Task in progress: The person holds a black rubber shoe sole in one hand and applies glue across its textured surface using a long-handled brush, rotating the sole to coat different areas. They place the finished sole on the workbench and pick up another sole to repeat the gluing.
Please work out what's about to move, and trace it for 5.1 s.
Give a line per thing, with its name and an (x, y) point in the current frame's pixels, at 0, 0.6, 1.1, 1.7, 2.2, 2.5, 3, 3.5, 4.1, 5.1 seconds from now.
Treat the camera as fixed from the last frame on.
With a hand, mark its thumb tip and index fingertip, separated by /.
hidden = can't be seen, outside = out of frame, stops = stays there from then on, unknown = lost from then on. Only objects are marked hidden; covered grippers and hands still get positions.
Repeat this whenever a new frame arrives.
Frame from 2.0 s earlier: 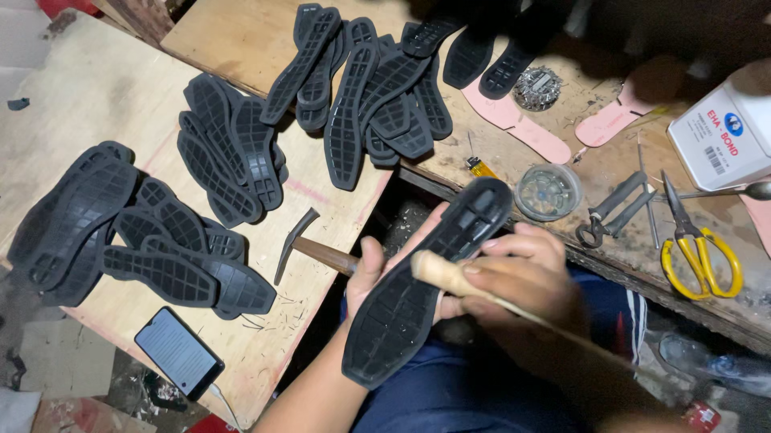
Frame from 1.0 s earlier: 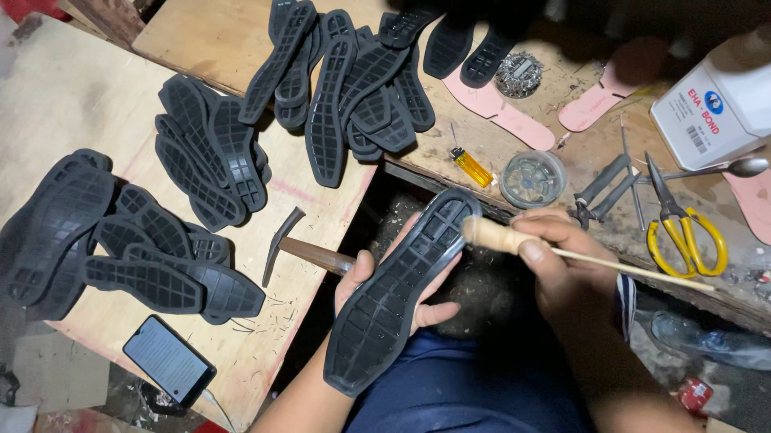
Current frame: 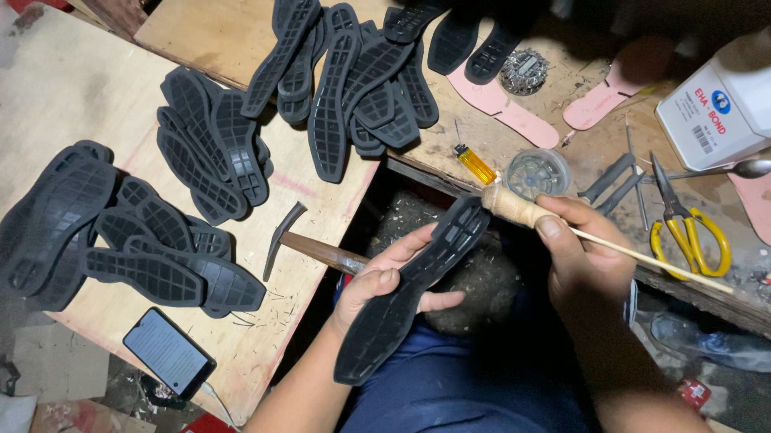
long-handled glue brush: (584, 235) (532, 255) (500, 333) (545, 289) (574, 309) (556, 310) (530, 310) (556, 315) (576, 315) (624, 262)
black rubber shoe sole: (412, 286) (416, 250) (426, 213) (387, 217) (346, 72) outside outside stops
black rubber shoe sole: (281, 57) (281, 57) (281, 57) (281, 57) (281, 57) (281, 57) (281, 57) (281, 57) (282, 52) (288, 143)
left hand: (392, 272)/(445, 228) (358, 220)/(438, 194) (372, 179)/(445, 160) (345, 192)/(386, 156) (299, 46)/(349, 27) outside outside (313, 34)/(305, 24) (282, 108)/(259, 91) (297, 190)/(295, 129)
right hand: (548, 224)/(543, 204) (511, 247)/(508, 227) (467, 330)/(448, 311) (519, 281)/(509, 266) (559, 303)/(552, 294) (564, 291)/(555, 284) (554, 304)/(546, 296) (552, 303)/(545, 293) (557, 298)/(549, 287) (593, 257)/(593, 239)

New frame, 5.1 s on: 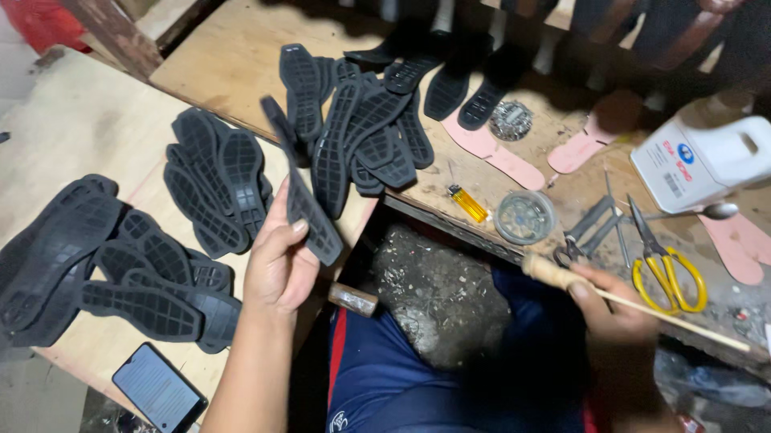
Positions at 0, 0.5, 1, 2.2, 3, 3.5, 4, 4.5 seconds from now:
long-handled glue brush: (608, 296) (559, 221) (565, 226) (530, 342) (525, 310) (539, 305) (526, 323) (527, 333)
black rubber shoe sole: (301, 186) (399, 330) (416, 340) (418, 335) (419, 342) (419, 338) (414, 307) (429, 272)
left hand: (300, 225)/(300, 168) (383, 348)/(392, 288) (366, 372)/(430, 294) (400, 325)/(432, 261) (401, 336)/(442, 274) (405, 333)/(440, 268) (389, 285)/(447, 253) (397, 265)/(452, 228)
right hand: (580, 291)/(579, 274) (528, 221)/(533, 208) (534, 222)/(541, 206) (489, 332)/(485, 316) (493, 297)/(501, 281) (497, 296)/(503, 283) (488, 313)/(488, 300) (480, 325)/(469, 312)

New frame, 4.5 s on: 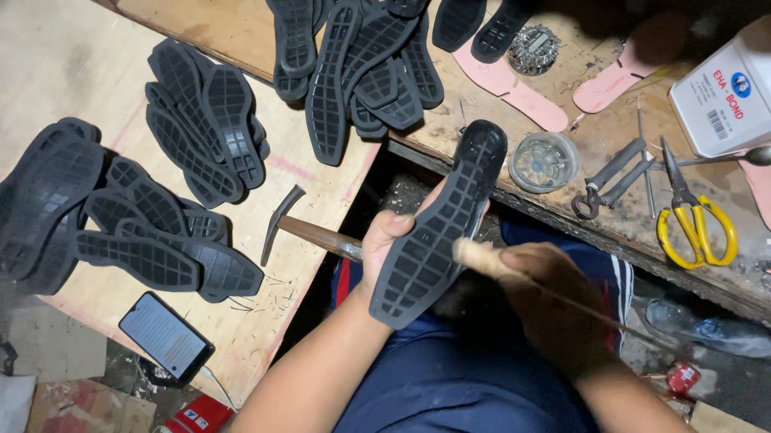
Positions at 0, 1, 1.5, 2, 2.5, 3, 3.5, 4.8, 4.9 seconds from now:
long-handled glue brush: (542, 290) (523, 315) (513, 322) (509, 322) (529, 263) (531, 277) (548, 247) (506, 315) (550, 256)
black rubber shoe sole: (440, 225) (441, 201) (445, 208) (454, 214) (456, 228) (448, 232) (446, 252) (440, 225) (433, 227)
left hand: (402, 217)/(463, 177) (414, 181)/(456, 148) (424, 190)/(458, 157) (424, 196)/(465, 152) (378, 218)/(462, 164) (370, 212)/(458, 172) (376, 238)/(471, 197) (386, 203)/(450, 170) (389, 209)/(443, 170)
right hand: (491, 281)/(480, 268) (486, 305)/(480, 286) (454, 312)/(423, 298) (455, 318)/(455, 309) (490, 256)/(494, 241) (472, 259)/(482, 225) (497, 232)/(500, 209) (457, 283)/(456, 267) (510, 240)/(506, 226)

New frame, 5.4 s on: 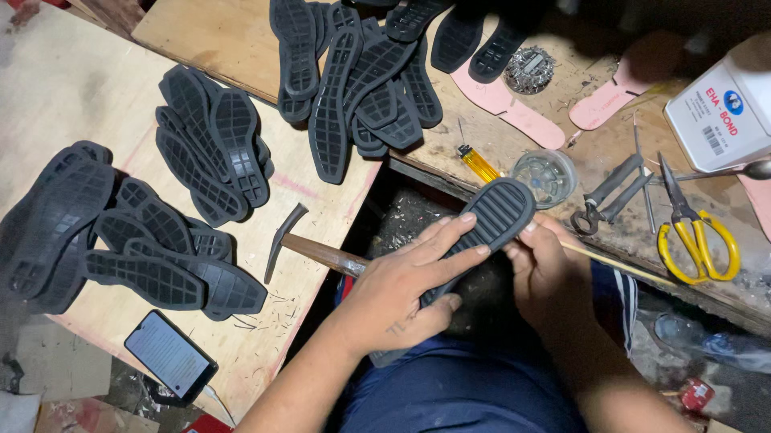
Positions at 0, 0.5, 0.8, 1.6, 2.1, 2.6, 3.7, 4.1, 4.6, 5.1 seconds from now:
long-handled glue brush: (578, 250) (558, 257) (516, 300) (508, 316) (490, 341) (497, 282) (500, 352) (508, 320) (531, 314) (542, 306)
black rubber shoe sole: (467, 247) (405, 278) (403, 287) (435, 213) (436, 203) (448, 213) (405, 187) (413, 199) (417, 252) (409, 283)
left hand: (449, 306)/(484, 251) (392, 271)/(431, 214) (382, 273)/(433, 218) (379, 181)/(445, 152) (373, 169)/(447, 143) (385, 173)/(457, 155) (332, 161)/(404, 121) (333, 175)/(420, 139) (325, 216)/(429, 180) (390, 243)/(443, 208)
right hand: (509, 244)/(510, 227) (507, 250)/(504, 235) (476, 283)/(474, 263) (449, 296)/(446, 286) (438, 308)/(432, 301) (445, 269)/(449, 242) (448, 323)/(440, 312) (461, 300)/(456, 287) (485, 293)/(471, 295) (494, 297)/(498, 272)

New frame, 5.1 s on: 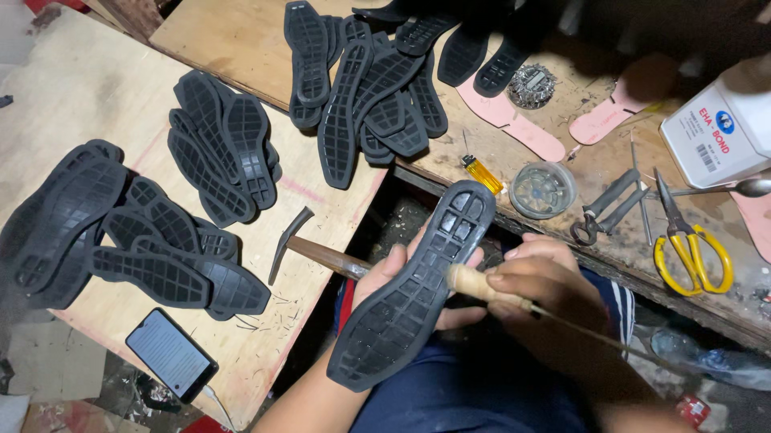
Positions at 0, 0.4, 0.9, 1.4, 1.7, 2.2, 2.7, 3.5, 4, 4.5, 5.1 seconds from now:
long-handled glue brush: (542, 312) (594, 262) (553, 286) (582, 279) (557, 292) (537, 277) (471, 363) (529, 287) (554, 282) (564, 317) hidden
black rubber shoe sole: (412, 286) (408, 299) (420, 310) (405, 302) (405, 305) (426, 296) (442, 267) (423, 247) (407, 232) (289, 159) outside
left hand: (395, 246)/(447, 214) (397, 264)/(450, 232) (414, 280)/(466, 242) (397, 268)/(439, 230) (399, 270)/(445, 233) (396, 242)/(457, 231) (387, 218)/(456, 201) (365, 201)/(434, 172) (371, 186)/(412, 171) (234, 89)/(241, 82) outside
right hand: (495, 301)/(500, 277) (541, 253)/(546, 232) (503, 272)/(511, 244) (538, 253)/(542, 233) (509, 272)/(518, 252) (479, 265)/(482, 258) (422, 333)/(430, 319) (464, 278)/(467, 268) (514, 267)/(517, 249) (529, 308)/(530, 292) (508, 291)/(508, 278)

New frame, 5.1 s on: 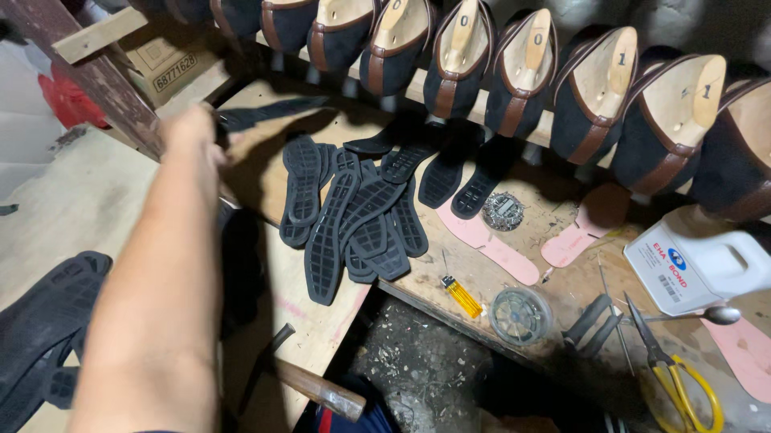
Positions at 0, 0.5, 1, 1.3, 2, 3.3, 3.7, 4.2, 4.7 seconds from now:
long-handled glue brush: hidden hidden outside outside outside outside outside (541, 432) (559, 320)
black rubber shoe sole: (265, 112) (337, 131) (350, 129) stops
black rubber shoe sole: (328, 235) (328, 235) (328, 235) (328, 235) (328, 235) (367, 244) (381, 249) stops
black rubber shoe sole: (302, 182) (302, 182) (302, 182) (302, 182) (302, 182) (302, 182) (301, 181) (240, 209) outside
left hand: (204, 102)/(198, 106) (302, 141)/(304, 142) (322, 136)/(309, 130) (435, 356)/(467, 315) outside (367, 271)/(363, 258) (332, 218)/(308, 209) (224, 201)/(184, 191) (313, 407)/(365, 385)
right hand: (499, 407)/(498, 391) (504, 413)/(503, 400) (504, 414)/(502, 402) (510, 415)/(507, 403) (522, 418)/(517, 405) (507, 426)/(506, 410) (504, 429)/(504, 413) (508, 426)/(506, 403) (525, 315)/(530, 301)

